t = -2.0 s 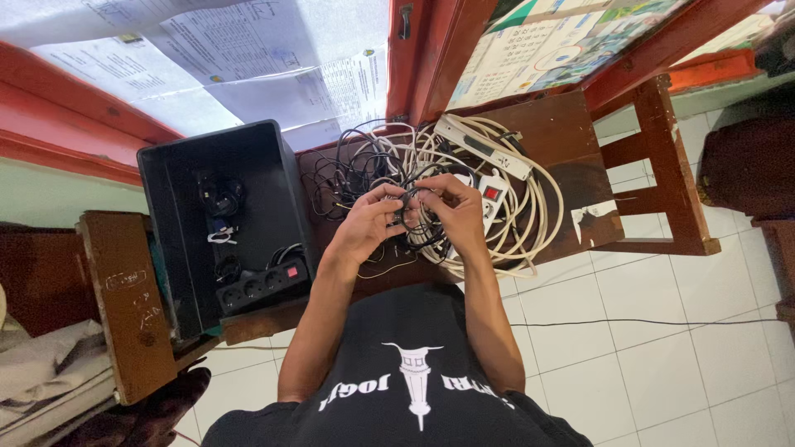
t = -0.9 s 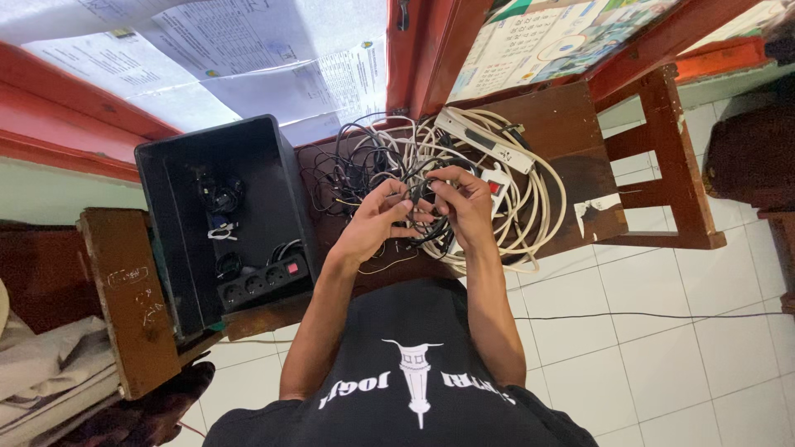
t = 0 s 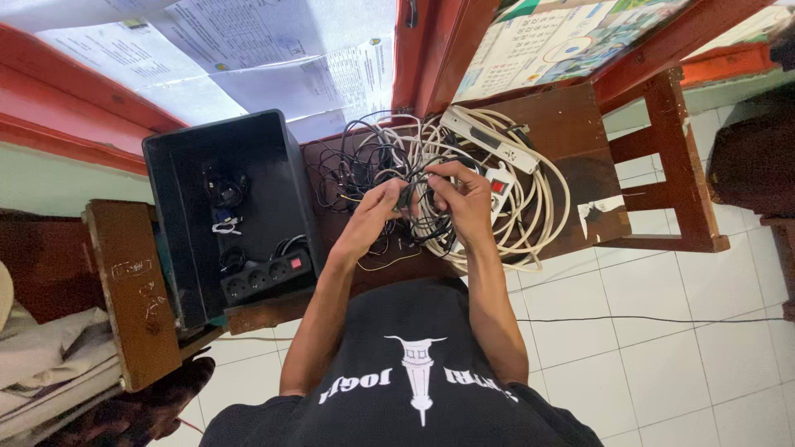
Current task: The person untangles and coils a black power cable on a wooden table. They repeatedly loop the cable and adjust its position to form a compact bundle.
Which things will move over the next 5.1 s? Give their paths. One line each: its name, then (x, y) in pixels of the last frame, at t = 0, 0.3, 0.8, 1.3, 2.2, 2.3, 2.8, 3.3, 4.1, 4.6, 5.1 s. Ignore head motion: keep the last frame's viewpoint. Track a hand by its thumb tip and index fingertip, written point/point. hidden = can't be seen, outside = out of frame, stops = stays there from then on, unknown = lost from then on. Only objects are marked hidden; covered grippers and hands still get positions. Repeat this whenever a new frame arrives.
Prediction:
black power cable: (424, 206) (421, 206) (425, 211) (427, 209) (411, 193) (410, 193) (410, 194) (410, 192) (419, 189) (426, 209) (407, 191)
left hand: (393, 184)/(412, 201) (394, 180)/(421, 192) (405, 191)/(432, 211) (406, 188)/(431, 199) (377, 162)/(404, 168) (380, 164)/(404, 172) (384, 170)/(407, 176) (364, 163)/(386, 171) (377, 170)/(385, 187) (418, 229)/(421, 213) (394, 176)/(395, 171)
right hand: (430, 180)/(427, 172) (429, 179)/(428, 172) (432, 177)/(428, 169) (427, 180)/(425, 171) (416, 193)/(422, 156) (415, 196)/(422, 157) (404, 196)/(410, 192) (454, 174)/(443, 168) (477, 173)/(485, 136) (468, 152)/(468, 125) (443, 169)/(445, 143)

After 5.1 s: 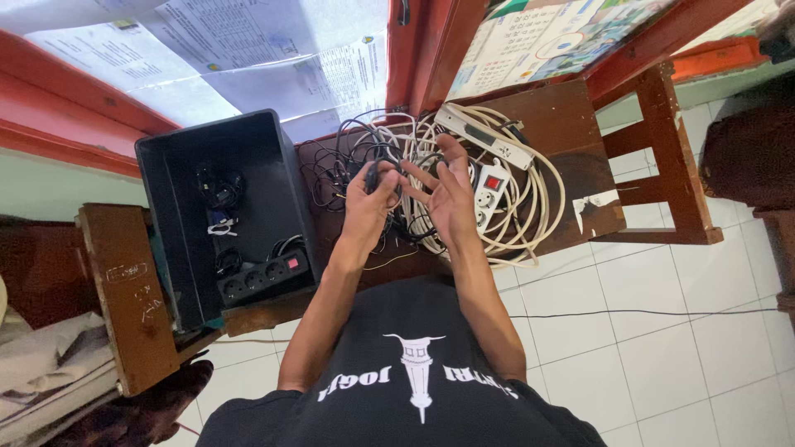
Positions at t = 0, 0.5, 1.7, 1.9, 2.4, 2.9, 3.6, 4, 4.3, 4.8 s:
black power cable: (405, 189) (405, 178) (424, 191) (425, 192) (405, 181) (404, 178) (410, 186) (414, 192) (411, 190) (401, 183)
left hand: (392, 174)/(393, 169) (361, 160)/(391, 154) (377, 173)/(391, 184) (394, 180)/(399, 188) (389, 168)/(399, 172) (378, 161)/(394, 164) (392, 168)/(407, 176) (405, 180)/(411, 185) (406, 184)/(411, 185) (382, 163)/(391, 170)
right hand: (441, 167)/(442, 141) (398, 185)/(408, 176) (501, 157)/(492, 157) (489, 157)/(482, 159) (407, 178)/(416, 159) (407, 181)/(407, 178) (456, 160)/(444, 168) (433, 164)/(428, 162) (421, 176)/(423, 173) (413, 175)/(415, 158)

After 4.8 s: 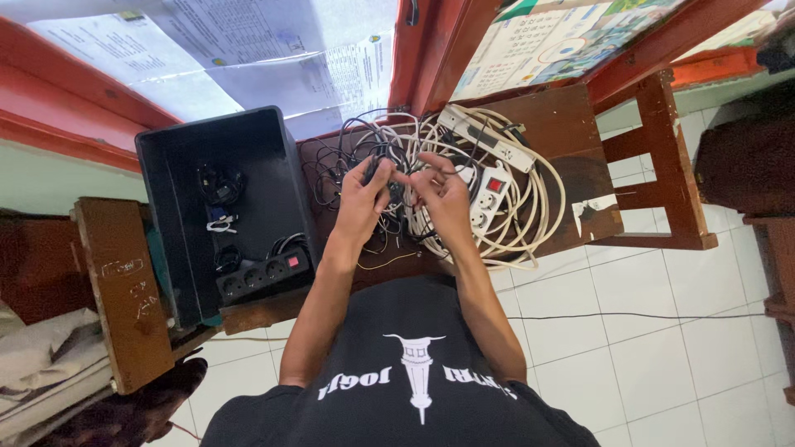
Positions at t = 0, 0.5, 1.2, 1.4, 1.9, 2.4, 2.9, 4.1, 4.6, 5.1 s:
black power cable: (404, 184) (394, 180) (419, 189) (407, 182) (403, 178) (423, 193) (400, 182) (427, 190) (401, 189) (392, 187)
left hand: (385, 164)/(394, 171) (382, 159)/(396, 165) (399, 179)/(409, 190) (386, 162)/(402, 165) (390, 164)/(409, 164) (409, 181)/(413, 173) (383, 164)/(398, 165) (343, 161)/(370, 172) (303, 157)/(340, 164) (338, 168)/(373, 181)
right hand: (416, 176)/(418, 160) (397, 194)/(397, 180) (456, 158)/(454, 148) (420, 180)/(430, 158) (401, 198)/(400, 181) (468, 167)/(468, 165) (414, 179)/(406, 173) (502, 159)/(490, 172) (425, 187)/(423, 200) (401, 199)/(398, 186)

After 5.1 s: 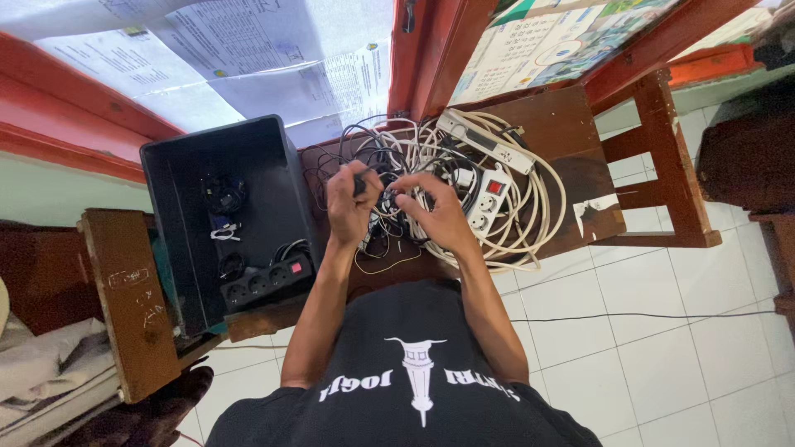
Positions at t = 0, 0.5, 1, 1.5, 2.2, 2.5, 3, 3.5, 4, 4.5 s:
black power cable: (391, 189) (407, 194) (410, 191) (404, 187) (404, 181) (403, 178) (401, 169) (416, 177) stops
left hand: (338, 172)/(373, 183) (367, 168)/(371, 208) (369, 163)/(382, 187) (378, 169)/(390, 189) (369, 162)/(383, 172) (362, 161)/(378, 164) (365, 161)/(393, 171) (387, 169)/(404, 183) (411, 205)/(409, 182) (412, 205)/(406, 178)
right hand: (400, 200)/(397, 187) (442, 184)/(437, 192) (437, 186)/(433, 195) (406, 195)/(399, 192) (417, 186)/(410, 182) (423, 191)/(416, 189) (433, 175)/(410, 174) (427, 173)/(418, 177) (428, 173)/(419, 172) (428, 169)/(425, 167)

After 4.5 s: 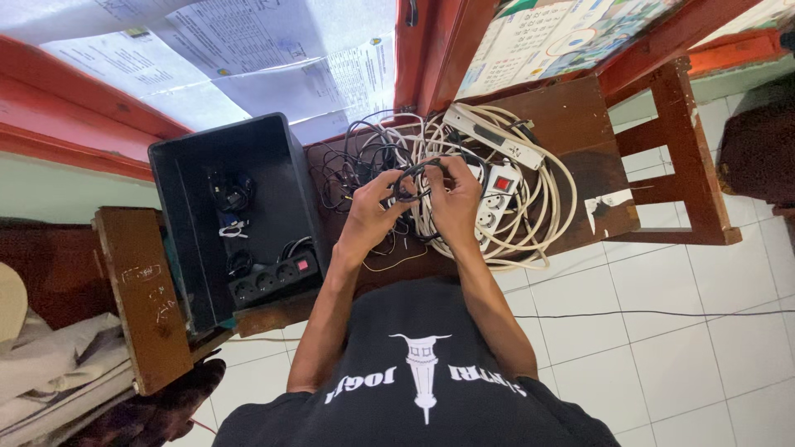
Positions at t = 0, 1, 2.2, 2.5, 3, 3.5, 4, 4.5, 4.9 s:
black power cable: (416, 179) (406, 179) (401, 181) (398, 175) (390, 169) (387, 169) (385, 164) (395, 177) (398, 179)
left hand: (413, 201)/(406, 174) (394, 174)/(401, 185) (368, 159)/(383, 183) (377, 157)/(374, 194) (347, 150)/(346, 186) (344, 150)/(350, 184) (348, 153)/(358, 188) (365, 157)/(383, 181) (366, 160)/(362, 187)
right hand: (428, 165)/(426, 162) (412, 188)/(411, 155) (411, 183)/(422, 169) (412, 182)/(419, 166) (416, 182)/(416, 173) (419, 181)/(415, 182) (401, 193)/(398, 180) (415, 182)/(411, 175) (421, 175)/(418, 179)

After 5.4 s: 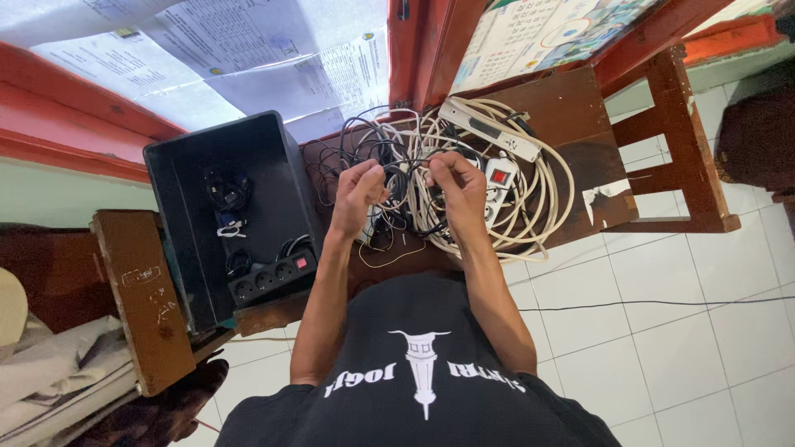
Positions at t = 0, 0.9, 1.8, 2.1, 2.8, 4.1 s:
black power cable: (399, 181) (400, 179) (387, 160) (379, 159) (388, 159) (390, 162)
left hand: (378, 166)/(370, 188) (375, 163)/(372, 193) (349, 149)/(361, 177) (331, 150)/(344, 177) (356, 150)/(368, 174) (353, 148)/(378, 159)
right hand: (434, 164)/(428, 168) (424, 164)/(422, 161) (413, 189)/(400, 169) (396, 200)/(391, 191) (415, 178)/(408, 158) (396, 189)/(406, 179)

